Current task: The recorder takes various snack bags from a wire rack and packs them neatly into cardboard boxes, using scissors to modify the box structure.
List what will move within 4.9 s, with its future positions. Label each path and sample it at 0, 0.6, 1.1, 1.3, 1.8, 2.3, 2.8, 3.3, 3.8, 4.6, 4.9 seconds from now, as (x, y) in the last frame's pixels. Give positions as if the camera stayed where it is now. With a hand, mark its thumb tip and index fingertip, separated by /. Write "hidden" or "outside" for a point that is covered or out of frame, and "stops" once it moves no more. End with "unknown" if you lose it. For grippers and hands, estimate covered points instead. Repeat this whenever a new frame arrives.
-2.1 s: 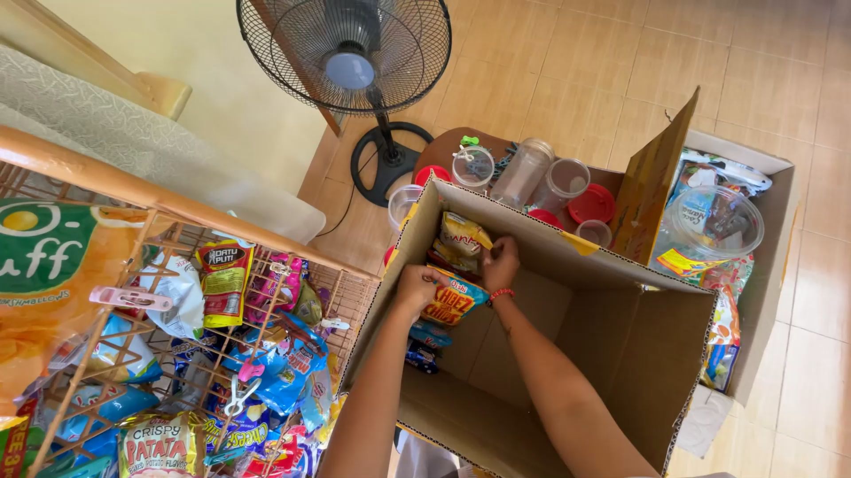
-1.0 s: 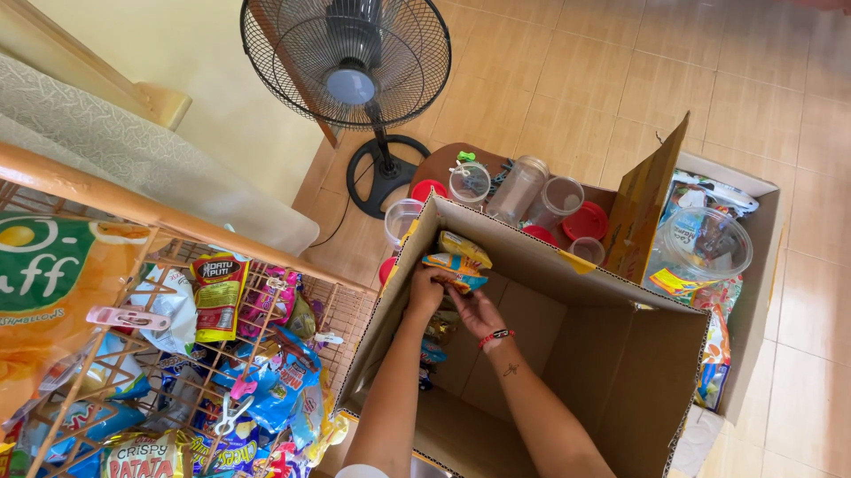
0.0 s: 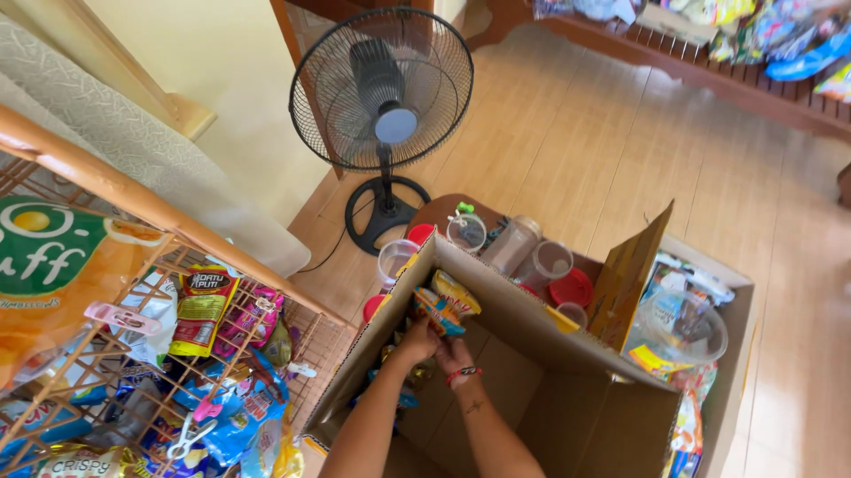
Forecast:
blue and orange snack bag: (439, 313) (453, 306) (430, 346) (415, 370) stops
white Clover Chips bag: (146, 316) (146, 316) hidden hidden hidden outside outside outside outside outside outside
gold Crispy Patata bag: (86, 465) (86, 465) (86, 465) (86, 465) (86, 465) (86, 465) (86, 465) (86, 465) (86, 465) (86, 465) outside
left hand: (436, 339)/(432, 309) (464, 334)/(459, 313) (305, 406)/(320, 358) (209, 449)/(214, 403) outside outside outside outside outside outside outside
right hand: (446, 324)/(436, 314) (484, 309)/(473, 305) (307, 369)/(308, 362) (182, 399)/(176, 397) (158, 382)/(139, 355) outside outside outside outside (142, 409)/(139, 400) (130, 424)/(139, 418)

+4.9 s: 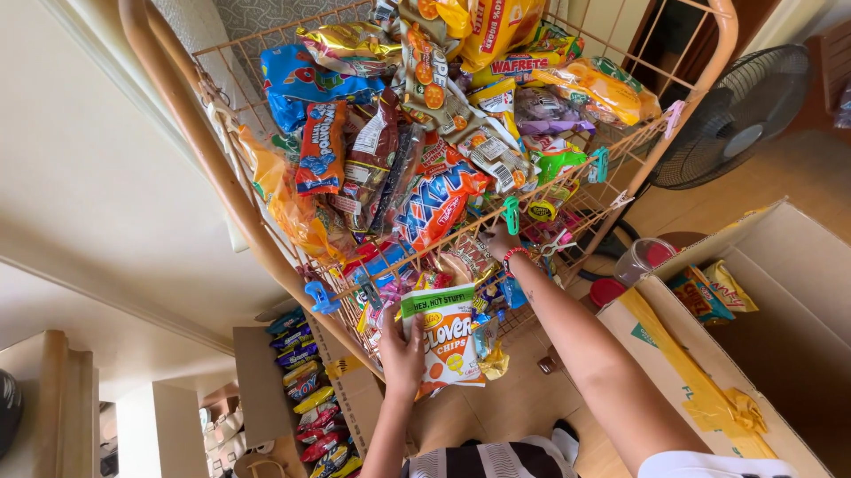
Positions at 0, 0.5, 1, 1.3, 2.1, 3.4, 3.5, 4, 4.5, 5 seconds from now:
white Clover Chips bag: (443, 340) (438, 349) (438, 383) (436, 392) (438, 398) (460, 391) (461, 388) (500, 394) (556, 375) (627, 306)
gold Crispy Patata bag: (469, 256) (489, 253) (478, 332) (477, 343) (465, 343) (472, 322) (469, 321) (522, 326) (598, 311) (833, 282)
left hand: (420, 316)/(410, 309) (412, 328)/(423, 319) (428, 319)/(433, 340) (428, 320)/(430, 340) (401, 327)/(410, 353) (430, 337)/(433, 351) (427, 336)/(432, 351) (476, 336)/(475, 358) (538, 315)/(529, 342) (610, 271)/(609, 289)
right hand: (482, 235)/(482, 237) (524, 239)/(523, 232) (506, 296)/(507, 297) (502, 302)/(509, 305) (504, 292)/(506, 303) (516, 301)/(523, 313) (515, 299)/(525, 318) (576, 314)/(582, 328) (647, 318)/(651, 281) outside

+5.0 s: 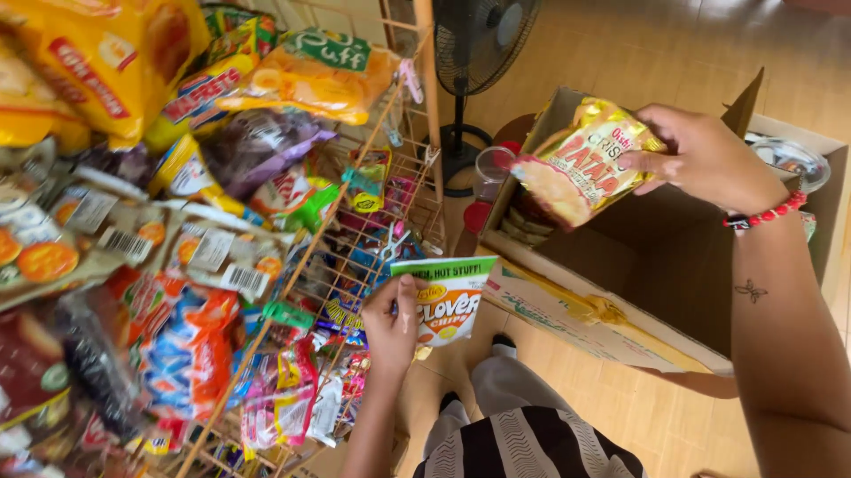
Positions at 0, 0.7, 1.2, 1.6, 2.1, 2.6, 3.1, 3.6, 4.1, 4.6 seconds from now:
white Clover Chips bag: (444, 300) (541, 148) (589, 149) (569, 186) (520, 232) (517, 218) (506, 206) stops
gold Crispy Patata bag: (588, 162) hidden hidden hidden (519, 193) stops
black-handled scissors: hidden hidden hidden hidden hidden hidden hidden hidden (635, 330) (617, 325)
left hand: (407, 280)/(422, 288) (515, 134)/(504, 119) (569, 137)/(572, 108) (551, 176)/(556, 167) (515, 202)/(521, 180) (518, 197)/(529, 177) (517, 237)/(530, 215) (502, 390)/(516, 385) (568, 377)/(571, 369) (584, 390)/(580, 375)
right hand: (621, 158)/(614, 139) (518, 183)/(509, 169) (534, 196)/(533, 178) (569, 187)/(549, 196) (515, 233)/(505, 232) (531, 219)/(512, 222) (592, 163)/(583, 165) (547, 418)/(543, 421) (636, 344)/(639, 329) (626, 342)/(625, 323)

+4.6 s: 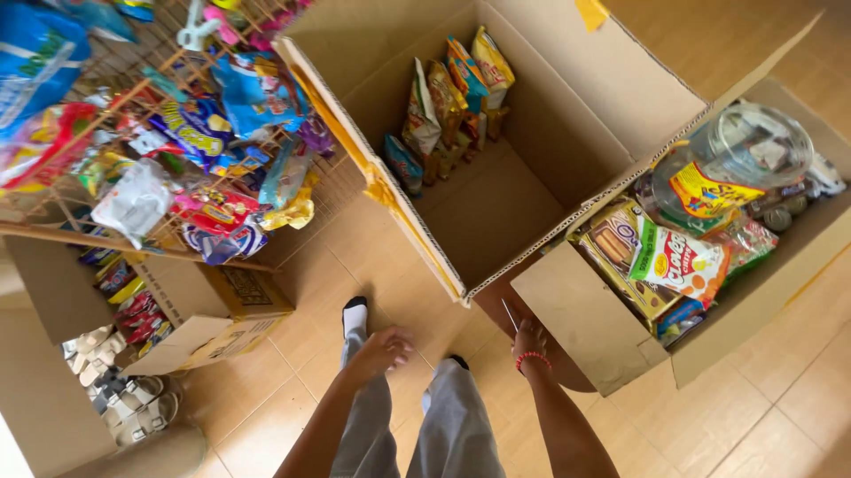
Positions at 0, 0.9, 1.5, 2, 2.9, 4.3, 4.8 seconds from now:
black-handled scissors: (513, 320) (302, 216) (271, 110) (262, 98) (244, 73) (266, 124) (268, 130)
left hand: (401, 348)/(411, 335) (266, 138)/(279, 124) (287, 113)/(301, 111) (289, 112)/(304, 116) (267, 102)/(279, 102) (284, 96)/(299, 93) (267, 88)/(292, 79)
right hand: (511, 340)/(523, 323) (290, 233)/(303, 222) (276, 122)/(288, 136) (307, 125)/(317, 116) (228, 98)/(242, 80) (258, 146)/(256, 149) (256, 151)/(253, 145)

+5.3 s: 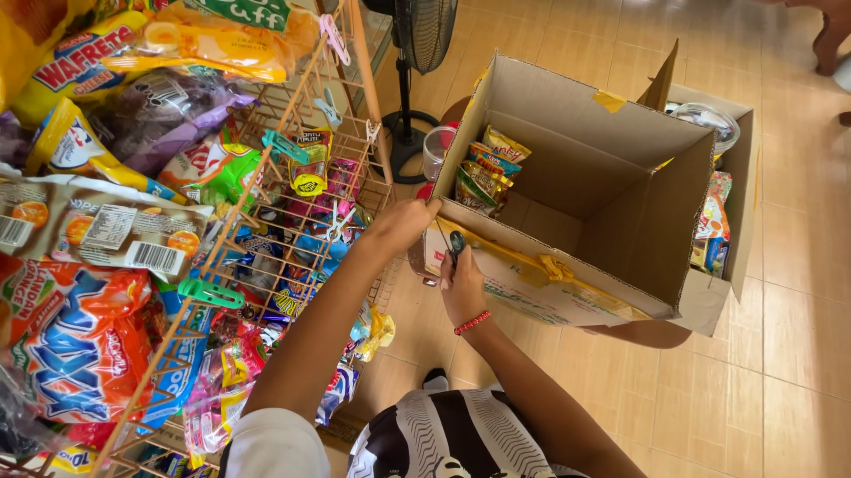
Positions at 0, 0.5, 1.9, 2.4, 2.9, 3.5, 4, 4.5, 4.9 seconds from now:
black-handled scissors: (453, 244) (443, 244) (437, 217) (433, 226) (444, 219) (435, 202) (437, 222) (503, 259) (491, 288)
left hand: (419, 219)/(429, 208) (419, 217)/(428, 209) (416, 221)/(424, 213) (417, 221)/(424, 215) (411, 217)/(423, 209) (415, 224)/(422, 215) (419, 225)/(432, 207) (419, 239)/(424, 206) (476, 284)/(474, 291)
right hand: (442, 263)/(447, 259) (433, 260)/(438, 256) (436, 236)/(439, 226) (432, 249)/(433, 241) (440, 235)/(445, 234) (433, 231)/(440, 231) (434, 244)/(441, 239) (499, 245)/(492, 253) (518, 280)/(510, 273)

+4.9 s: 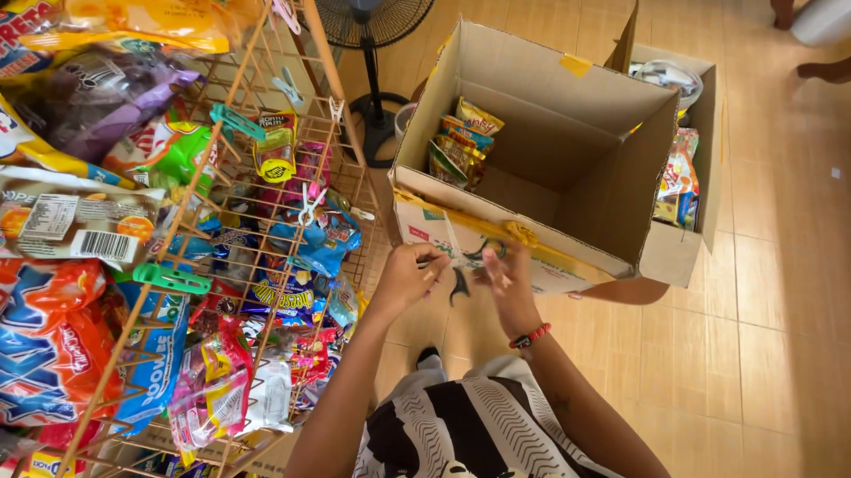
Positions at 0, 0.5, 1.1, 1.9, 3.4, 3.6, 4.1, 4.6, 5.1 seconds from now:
black-handled scissors: (461, 262) (518, 317) (577, 313) (598, 328) (582, 308) (582, 305) (584, 301) (583, 299) (573, 285)
left hand: (447, 260)/(446, 267) (508, 316)/(509, 301) (578, 313)/(578, 306) (593, 331)/(587, 322) (607, 253)/(595, 245) (606, 249)/(594, 248) (602, 250)/(587, 252) (605, 250)/(588, 251) (615, 253)/(597, 252)
right hand: (487, 251)/(479, 245) (534, 318)/(526, 325) (587, 325)/(579, 309) (611, 349)/(592, 328) (584, 329)/(574, 313) (588, 330)/(576, 314) (594, 328)/(579, 312) (594, 323)/(577, 312) (584, 307)/(561, 283)

